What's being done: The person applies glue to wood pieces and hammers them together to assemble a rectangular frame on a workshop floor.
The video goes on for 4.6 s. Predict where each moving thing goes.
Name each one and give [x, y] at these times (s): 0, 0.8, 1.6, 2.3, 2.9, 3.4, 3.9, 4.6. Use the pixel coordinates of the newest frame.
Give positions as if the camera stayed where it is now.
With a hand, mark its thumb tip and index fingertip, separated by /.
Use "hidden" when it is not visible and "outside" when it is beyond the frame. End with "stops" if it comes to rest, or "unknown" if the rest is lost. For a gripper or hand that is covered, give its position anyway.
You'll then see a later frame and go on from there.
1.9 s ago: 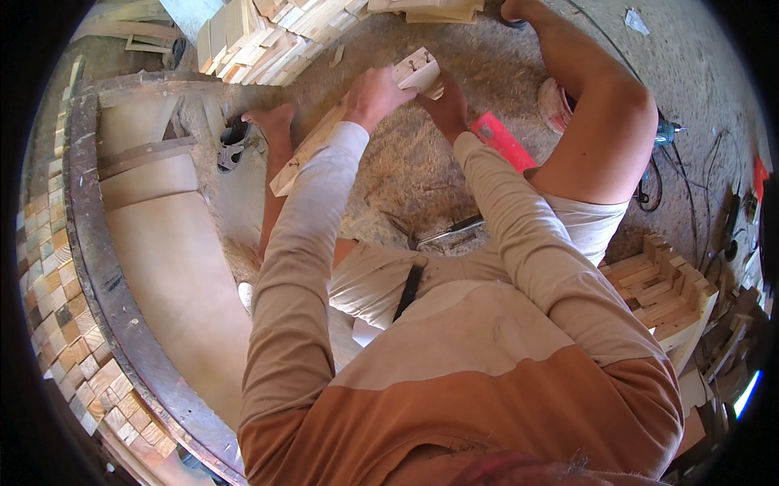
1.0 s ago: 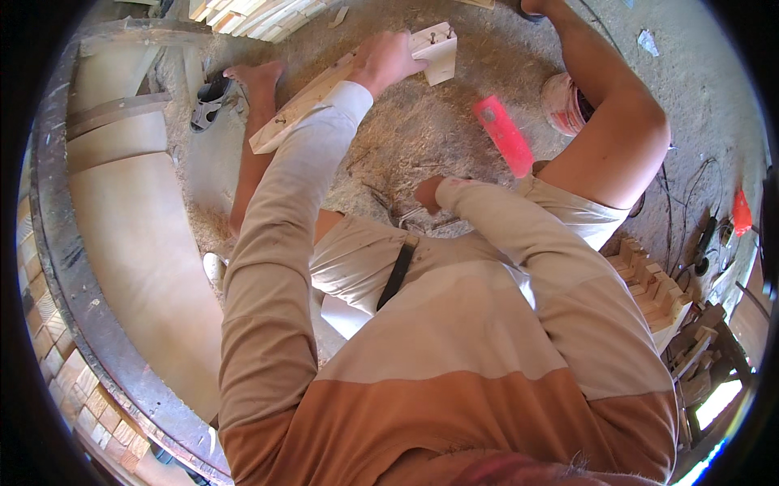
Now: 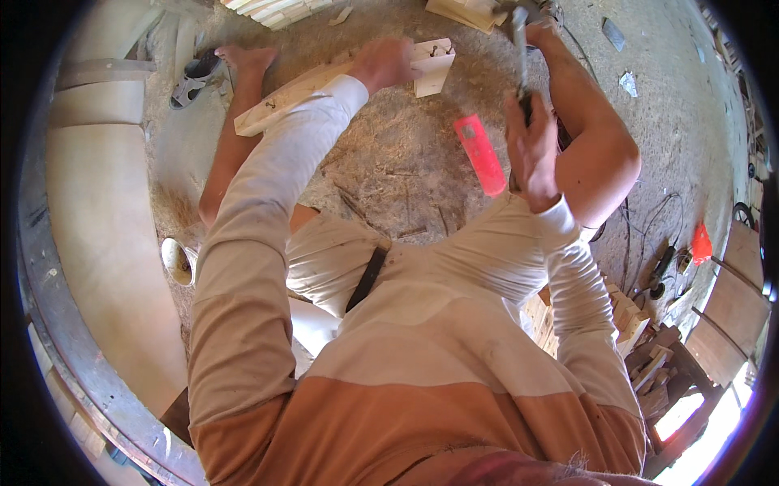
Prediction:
claw hammer with black grip: [523, 70] [407, 117] [434, 134] [527, 62] [642, 35] [566, 25] [513, 50] [468, 43]
right hand: [505, 104]/[512, 105] [413, 144]/[420, 129] [437, 169]/[450, 161] [520, 93]/[529, 88] [606, 49]/[581, 42] [555, 72]/[552, 73] [506, 89]/[516, 96] [476, 57]/[481, 55]

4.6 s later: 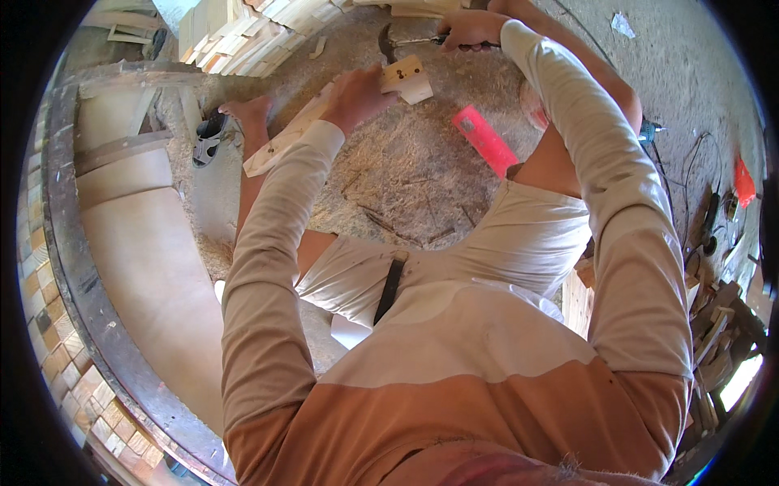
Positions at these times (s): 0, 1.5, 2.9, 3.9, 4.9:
long wooden beam with nails and short end block: [320, 107] [335, 109] [282, 126] [405, 84] [406, 110]
claw hammer with black grip: [426, 40] hidden [545, 74] [419, 207] [443, 175]
left hand: [397, 94]/[378, 78] [401, 88]/[386, 74] [202, 124]/[223, 119] [422, 78]/[401, 80] [406, 103]/[392, 90]
right hand: [447, 49]/[452, 45] outside/[495, 15] [505, 93]/[509, 106] [438, 201]/[437, 196] [450, 19]/outside

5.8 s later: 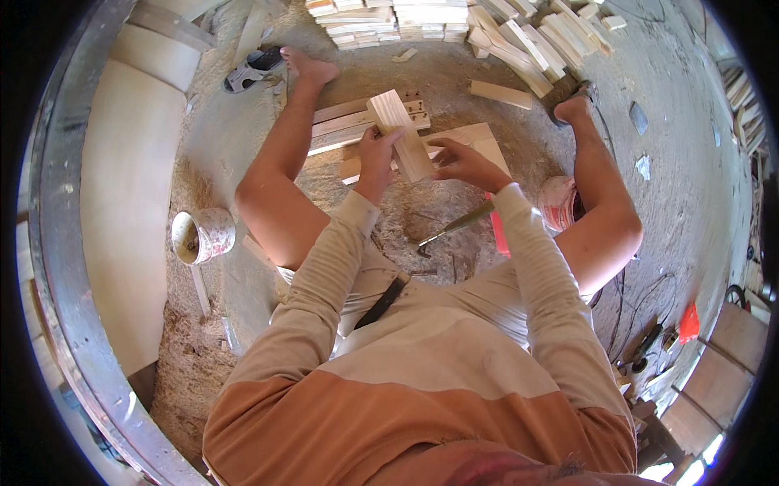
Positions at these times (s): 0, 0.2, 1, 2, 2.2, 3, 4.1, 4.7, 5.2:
long wooden beam with nails and short end block: [441, 142] [441, 142] [441, 142] [441, 142] [441, 142] [441, 142] [441, 142] [441, 142] [406, 156]
red glue bottle: [499, 228] [499, 228] [499, 224] [694, 127] [741, 162] [671, 140] [446, 170] [402, 217] [402, 217]
short wooden block: [400, 135] [399, 119] [389, 104] [424, 120] [437, 128] [458, 137] [388, 103] [404, 131] [455, 149]
left hand: [404, 124]/[395, 120] [398, 116]/[390, 104] [363, 101]/[364, 89] [442, 137]/[432, 120] [458, 147]/[450, 126] [495, 163]/[487, 126] [405, 115]/[393, 100] [400, 124]/[396, 118] [370, 183]/[360, 161]
right hand: [440, 169]/[438, 145] [517, 171]/[521, 155] [509, 228]/[505, 210] [594, 124]/[616, 85] [649, 131]/[667, 104] [592, 133]/[618, 96] [454, 208]/[449, 168] [417, 172]/[443, 133] [444, 157]/[460, 147]

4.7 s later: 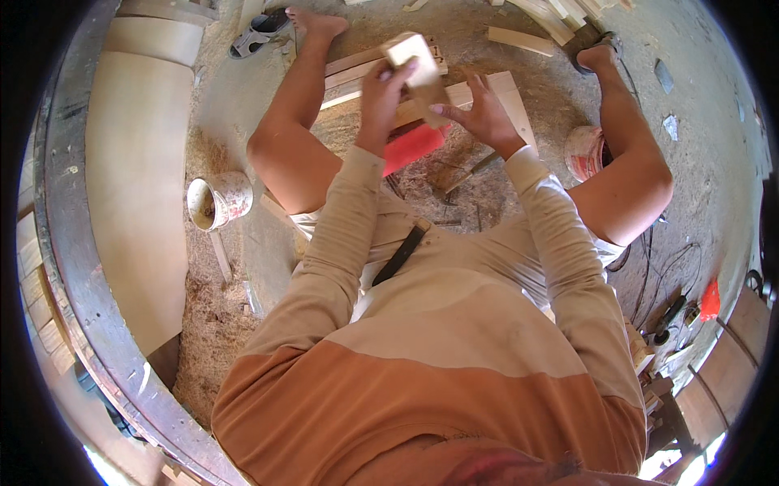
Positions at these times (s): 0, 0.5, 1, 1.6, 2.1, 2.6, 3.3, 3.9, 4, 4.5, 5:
long wooden beam with nails and short end block: [455, 95] [426, 105] [420, 106] [434, 13] [467, 9] [465, 10] [475, 26] [475, 29] [474, 29] [495, 24] [491, 39]
short wooden block: [420, 78] [477, 94] [475, 93] [462, 117] [466, 102] [462, 102] [463, 122] [462, 119] [463, 118] [462, 103] [438, 87]
left hand: [413, 64]/[408, 60] [388, 133]/[377, 112] [386, 134]/[380, 125] [390, 79]/[388, 65] [422, 81]/[417, 53] [426, 85]/[424, 62] [430, 99]/[431, 66] [440, 95]/[438, 66] [435, 96]/[433, 69] [429, 87]/[417, 61] [413, 80]/[404, 54]
right hand: [434, 114]/[460, 74] [462, 97]/[479, 89] [462, 96]/[484, 76] [472, 150]/[478, 106] [472, 132]/[481, 89] [468, 136]/[479, 89] [442, 78]/[446, 73] [443, 77]/[451, 78] [444, 76]/[451, 74] [441, 76]/[438, 57] [430, 77]/[428, 53]

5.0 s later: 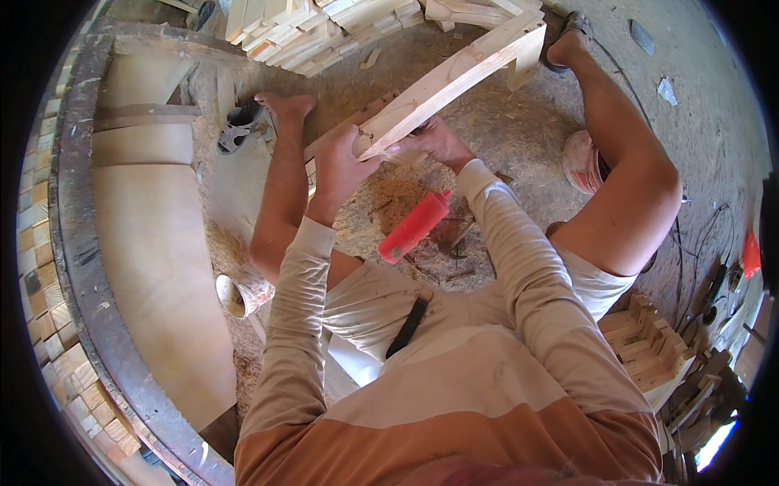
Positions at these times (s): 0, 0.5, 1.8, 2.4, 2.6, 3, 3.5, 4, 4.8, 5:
long wooden beam with nails and short end block: [444, 83] [451, 98] [408, 140] [407, 137] [403, 138] [402, 143] [407, 138] [413, 147] [403, 142] [410, 138]
claw hammer with black grip: [465, 232] [465, 232] [476, 218] [393, 108] [384, 106] [368, 89] [377, 87] [430, 178] [433, 111] hidden
left hand: [379, 157]/[361, 132] [390, 163]/[374, 139] [396, 155]/[389, 140] [395, 156]/[386, 138] [395, 156]/[385, 139] [397, 156]/[388, 139] [393, 155]/[386, 134] [400, 154]/[392, 136] [396, 155]/[387, 138] [395, 154]/[385, 136]
right hand: [395, 147]/[388, 119] [405, 152]/[400, 127] [522, 209]/[521, 191] [420, 99]/[427, 91] [416, 97]/[422, 88] [421, 107]/[441, 99] [472, 126]/[486, 114] [473, 177]/[478, 168] [464, 151]/[480, 130] [507, 151]/[535, 98]

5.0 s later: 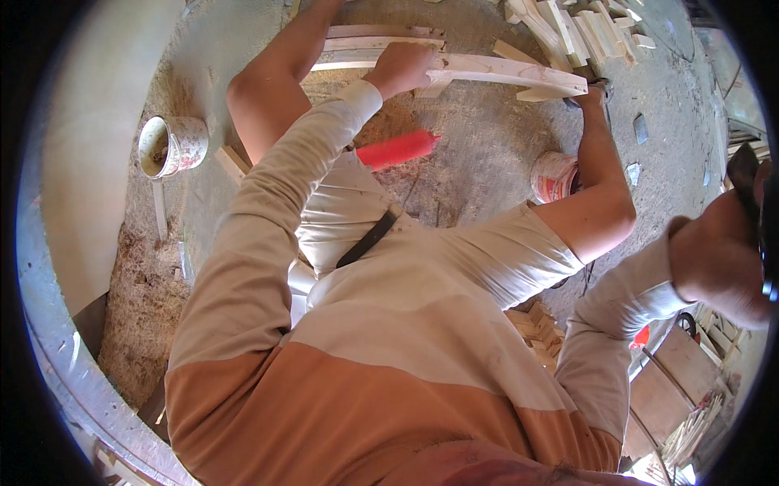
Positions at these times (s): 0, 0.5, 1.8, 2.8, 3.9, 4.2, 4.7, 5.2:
claw hammer with black grip: [749, 176] [560, 112] [495, 76] [488, 71] [500, 80] [520, 82] [474, 94] hidden
left hand: [422, 76]/[423, 57] [424, 80]/[423, 61] [363, 116]/[362, 109] [364, 124]/[363, 114] [412, 63]/[410, 57] stops
right hand: [631, 115]/[638, 106] [523, 138]/[530, 147] [487, 112]/[498, 120] [483, 108]/[492, 113] [492, 118]/[501, 125] [501, 122]/[507, 129] [480, 129]/[495, 132] unknown

